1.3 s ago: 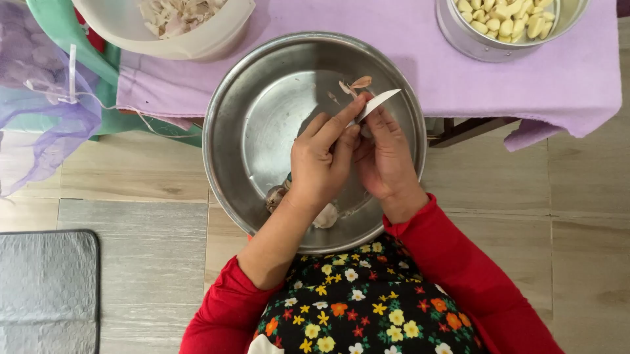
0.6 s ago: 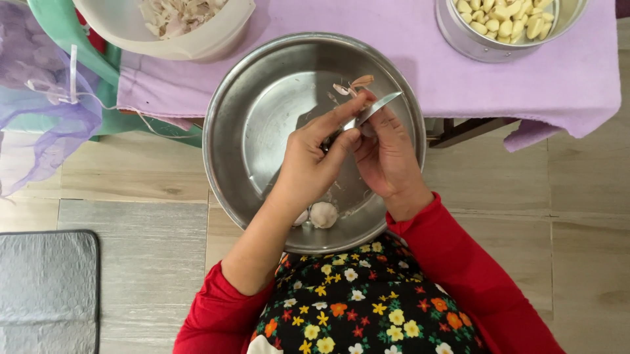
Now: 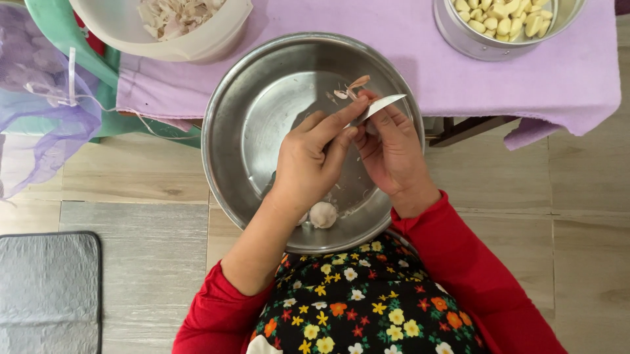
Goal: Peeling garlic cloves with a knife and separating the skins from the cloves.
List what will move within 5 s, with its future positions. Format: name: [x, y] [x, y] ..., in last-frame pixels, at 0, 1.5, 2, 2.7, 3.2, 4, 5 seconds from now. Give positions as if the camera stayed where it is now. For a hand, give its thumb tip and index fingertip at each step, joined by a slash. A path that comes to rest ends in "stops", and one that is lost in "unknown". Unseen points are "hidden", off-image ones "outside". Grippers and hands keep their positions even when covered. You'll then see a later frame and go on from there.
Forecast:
small knife with a dark green handle: [351, 124] [307, 100] [292, 106] [280, 104] [285, 111] [321, 130] [322, 129]
left hand: [351, 127]/[362, 101] [308, 103]/[308, 77] [292, 106]/[292, 80] [283, 105]/[282, 80] [284, 109]/[284, 88] [331, 134]/[325, 103] [333, 132]/[331, 107]
right hand: [374, 105]/[364, 93] [386, 103]/[376, 87] outside [322, 176]/[304, 176] [311, 145]/[307, 134] [327, 117]/[330, 91] [328, 118]/[331, 95]

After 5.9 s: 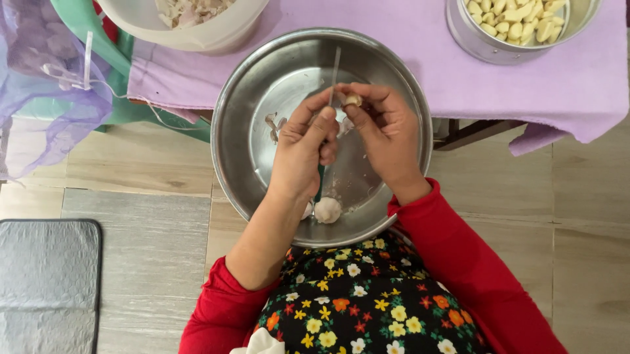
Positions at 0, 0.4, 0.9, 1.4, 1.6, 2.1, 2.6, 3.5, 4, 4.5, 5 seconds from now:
small knife with a dark green handle: [329, 112] [311, 104] [339, 118] [339, 117] [338, 116] [341, 116] [343, 117] [341, 113] [319, 101] [347, 118] [346, 120]
plump garlic clove: [352, 100] [359, 97] [354, 96] [353, 97] [352, 99] [354, 99] [354, 100] [354, 99] [365, 93] [357, 90] [362, 92]
left hand: [328, 110]/[332, 89] [310, 104]/[309, 81] [344, 120]/[343, 86] [344, 119]/[347, 92] [342, 118]/[346, 92] [341, 123]/[339, 96] [348, 122]/[346, 89] [339, 113]/[341, 89] [319, 105]/[317, 78] [352, 127]/[347, 93] [354, 123]/[353, 88]
right hand: [348, 106]/[352, 85] [357, 104]/[359, 83] [352, 105]/[355, 79] [349, 108]/[351, 83] [349, 107]/[349, 83] [350, 106]/[350, 84] [349, 108]/[351, 80] [349, 107]/[356, 84] [365, 101]/[369, 82] [366, 97]/[368, 85] [366, 99]/[363, 79]

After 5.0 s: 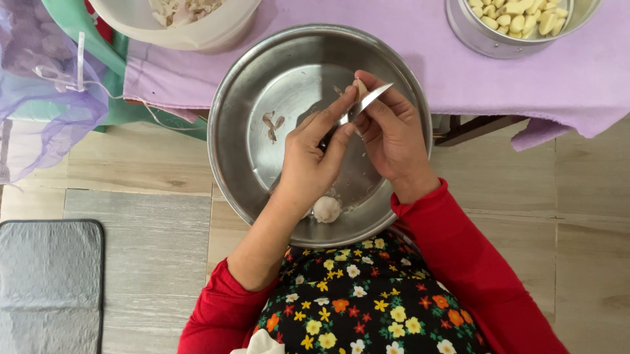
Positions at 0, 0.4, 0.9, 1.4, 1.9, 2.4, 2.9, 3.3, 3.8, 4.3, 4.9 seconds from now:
small knife with a dark green handle: [344, 119] [344, 118] [339, 110] [321, 93] [310, 91] [346, 122] [344, 119] [347, 116] [343, 118] [331, 99] [332, 109]
plump garlic clove: [360, 89] [361, 88] [361, 93] [349, 105] [358, 97] [363, 93] [365, 91] [367, 89] [365, 93] [355, 100] [356, 98]
left hand: [352, 122]/[350, 86] [347, 123]/[351, 94] [341, 113]/[344, 87] [323, 93]/[327, 64] [313, 101]/[314, 71] [350, 127]/[350, 92] [347, 123]/[353, 94] [347, 121]/[356, 95] [351, 122]/[354, 90] [335, 105]/[339, 78] [337, 116]/[336, 84]
right hand: [364, 96]/[361, 76] [363, 98]/[363, 75] [366, 96]/[364, 76] [355, 108]/[349, 85] [364, 99]/[359, 84] [368, 93]/[364, 82] [368, 92]/[363, 82] [368, 95]/[365, 85] [369, 95]/[365, 87] stops

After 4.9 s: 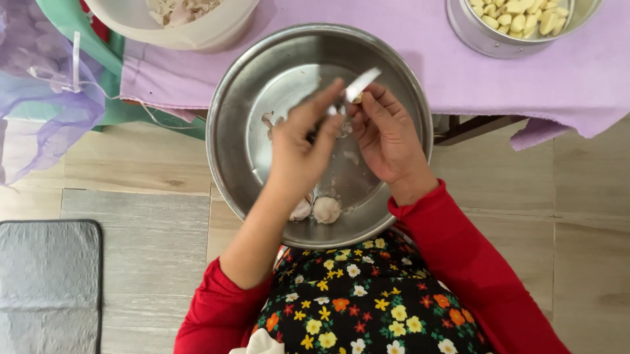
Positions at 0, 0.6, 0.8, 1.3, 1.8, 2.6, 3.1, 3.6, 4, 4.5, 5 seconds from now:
small knife with a dark green handle: [333, 109] [344, 117] [343, 115] [343, 107] [344, 111] [341, 113] [339, 117] [327, 110] [350, 123] [335, 112] [318, 103]
plump garlic clove: [356, 97] [358, 94] [359, 93] [358, 96] [359, 96] [357, 95] [362, 95] [365, 93] [363, 100] [369, 94] [379, 89]
left hand: [338, 116]/[337, 84] [349, 120]/[349, 86] [346, 120]/[348, 91] [341, 113]/[345, 90] [350, 117]/[355, 84] [340, 117]/[346, 93] [337, 115]/[344, 92] [333, 113]/[329, 83] [355, 132]/[352, 94] [336, 115]/[340, 86] [319, 112]/[318, 80]
right hand: [368, 96]/[364, 90] [364, 100]/[362, 85] [364, 98]/[363, 82] [365, 99]/[363, 86] [367, 99]/[362, 84] [367, 93]/[362, 82] [361, 101]/[360, 82] [369, 101]/[367, 80] [356, 106]/[362, 81] [362, 103]/[368, 77] [386, 93]/[382, 72]

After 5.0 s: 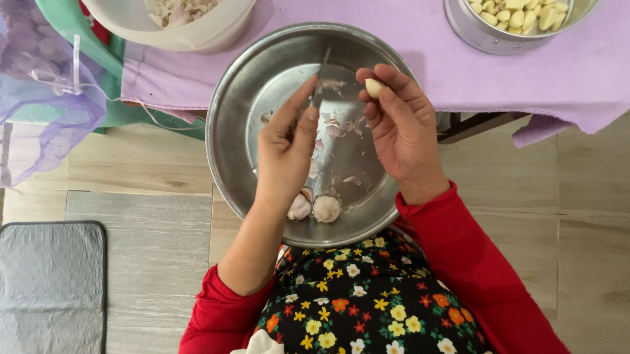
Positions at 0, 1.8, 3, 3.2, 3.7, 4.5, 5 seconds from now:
small knife with a dark green handle: [313, 102] [263, 103] [317, 120] [336, 131] [331, 128] [334, 123] [317, 103]
slender garlic clove: hidden hidden [339, 107] [345, 98] [347, 94] [352, 96] [345, 108]
left hand: [314, 111]/[313, 79] [263, 105]/[257, 75] [315, 129]/[305, 92] [341, 135]/[335, 95] [334, 133]/[336, 98] [332, 127]/[343, 103] [318, 111]/[322, 85]
right hand: [381, 92]/[377, 71] [431, 17]/outside [344, 102]/[340, 94] [353, 93]/[343, 77] [355, 96]/[344, 77] [358, 102]/[347, 82] [353, 110]/[343, 91]

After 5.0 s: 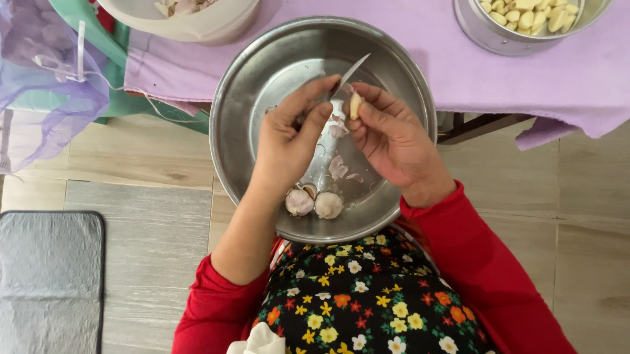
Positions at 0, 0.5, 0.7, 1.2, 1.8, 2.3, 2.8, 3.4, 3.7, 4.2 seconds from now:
small knife with a dark green handle: [328, 98] [320, 93] [343, 112] [348, 120] [344, 116] [338, 113] [347, 114] [317, 89] [350, 122] [352, 121]
slender garlic clove: [354, 105] [364, 99] [362, 97] [367, 95] [363, 96] [361, 98] [362, 104] [364, 112] [367, 98] [372, 99]
left hand: [328, 106]/[333, 80] [319, 105]/[323, 76] [348, 126]/[347, 90] [355, 126]/[355, 89] [343, 120]/[350, 90] [336, 114]/[346, 90] [353, 123]/[358, 95] [321, 97]/[323, 67] [354, 133]/[355, 90] [355, 129]/[363, 95]
right hand: [362, 107]/[352, 87] [371, 99]/[362, 82] [373, 96]/[369, 82] [377, 97]/[378, 85] [368, 104]/[372, 97] [371, 103]/[366, 86] [373, 105]/[370, 97] [375, 113]/[365, 97] [381, 103]/[367, 86] [381, 104]/[371, 88]

